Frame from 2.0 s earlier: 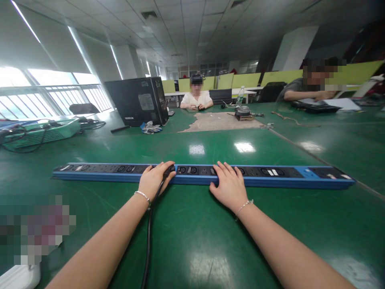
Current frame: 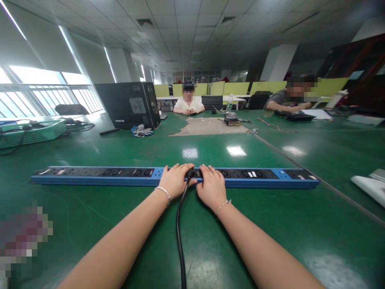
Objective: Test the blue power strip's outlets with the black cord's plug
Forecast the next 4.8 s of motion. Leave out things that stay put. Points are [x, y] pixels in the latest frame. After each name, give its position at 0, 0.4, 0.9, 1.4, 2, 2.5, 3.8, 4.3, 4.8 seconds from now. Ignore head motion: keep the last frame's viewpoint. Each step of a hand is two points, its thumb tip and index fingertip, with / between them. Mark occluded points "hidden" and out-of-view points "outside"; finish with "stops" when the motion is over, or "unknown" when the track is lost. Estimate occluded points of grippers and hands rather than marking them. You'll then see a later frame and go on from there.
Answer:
black power cord plug: [190, 174] [190, 172] [191, 174] [192, 172] [192, 173] [193, 172] [245, 172] [242, 173] [241, 174]
left hand: [196, 181]/[194, 167] [187, 179]/[190, 163] [186, 175]/[188, 168] [186, 175]/[188, 166] [186, 175]/[188, 166] [187, 178]/[188, 166] [195, 184]/[189, 166] stops
right hand: [202, 182]/[199, 167] [194, 181]/[189, 167] [188, 172]/[189, 171] [187, 170]/[189, 165] [188, 170]/[192, 162] [188, 168]/[190, 164] [236, 169]/[234, 164] stops

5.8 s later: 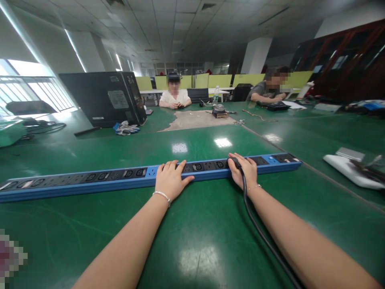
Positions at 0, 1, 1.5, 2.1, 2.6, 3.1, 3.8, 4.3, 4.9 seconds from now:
black power cord plug: [236, 163] [271, 160] [270, 161] [289, 152] [275, 153] [274, 155] [278, 157] [273, 157] [266, 156]
right hand: [231, 156]/[229, 154] [260, 157]/[258, 152] [261, 158]/[258, 153] [297, 149]/[288, 145] [275, 152]/[272, 151] [274, 154]/[269, 152] [272, 158]/[270, 153] unknown

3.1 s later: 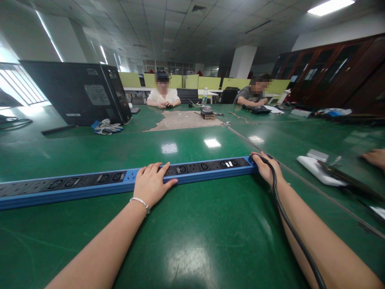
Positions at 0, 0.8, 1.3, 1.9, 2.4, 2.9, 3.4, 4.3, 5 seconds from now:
black power cord plug: [255, 157] [258, 159] [254, 158] [248, 157] [247, 158] [249, 160] [248, 160] [253, 149] [218, 161]

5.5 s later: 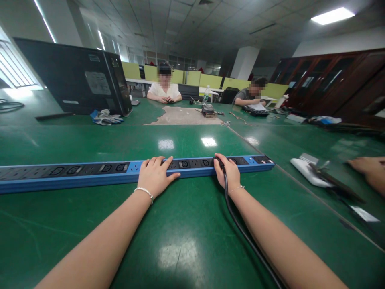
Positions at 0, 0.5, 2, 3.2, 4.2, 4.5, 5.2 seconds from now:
black power cord plug: [219, 161] [221, 161] [178, 159] [176, 167] [174, 165] [171, 155] [120, 159]
left hand: [179, 173]/[172, 159] [179, 174]/[173, 158] [176, 173]/[166, 157] [172, 172]/[176, 156] [175, 167]/[178, 160] [175, 158]/[175, 149] [127, 160]/[128, 151]
right hand: [217, 161]/[215, 155] [214, 161]/[214, 155] [176, 155]/[173, 157] [176, 175]/[176, 158] [182, 177]/[177, 164] stops

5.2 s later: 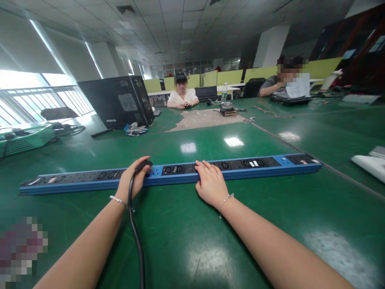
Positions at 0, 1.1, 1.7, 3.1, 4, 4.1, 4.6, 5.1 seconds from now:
black power cord plug: [143, 165] [153, 172] [153, 173] [115, 173] [116, 176] [116, 176] [119, 173] [120, 171]
left hand: [148, 165]/[149, 157] [158, 173]/[160, 166] [158, 173]/[159, 165] [122, 174]/[124, 167] [122, 178]/[125, 168] [121, 178]/[125, 168] [125, 170]/[119, 178] [126, 172]/[123, 174]

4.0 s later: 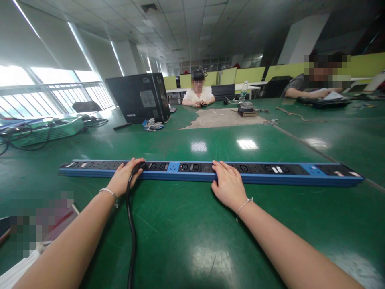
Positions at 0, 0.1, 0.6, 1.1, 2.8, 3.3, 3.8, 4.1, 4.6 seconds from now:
black power cord plug: [137, 168] [137, 168] [139, 165] [140, 164] [169, 164] [172, 164] stops
left hand: [141, 170]/[144, 161] [141, 170]/[144, 161] [145, 163]/[138, 170] [145, 165]/[142, 166] [176, 162]/[166, 172] [178, 164]/[167, 170] stops
right hand: [216, 180]/[211, 168] [216, 179]/[211, 168] [216, 179]/[211, 168] [217, 180]/[211, 168] [215, 181]/[209, 165] [221, 177]/[213, 164] [235, 183]/[230, 164] [234, 182]/[230, 164] [227, 178]/[225, 166]

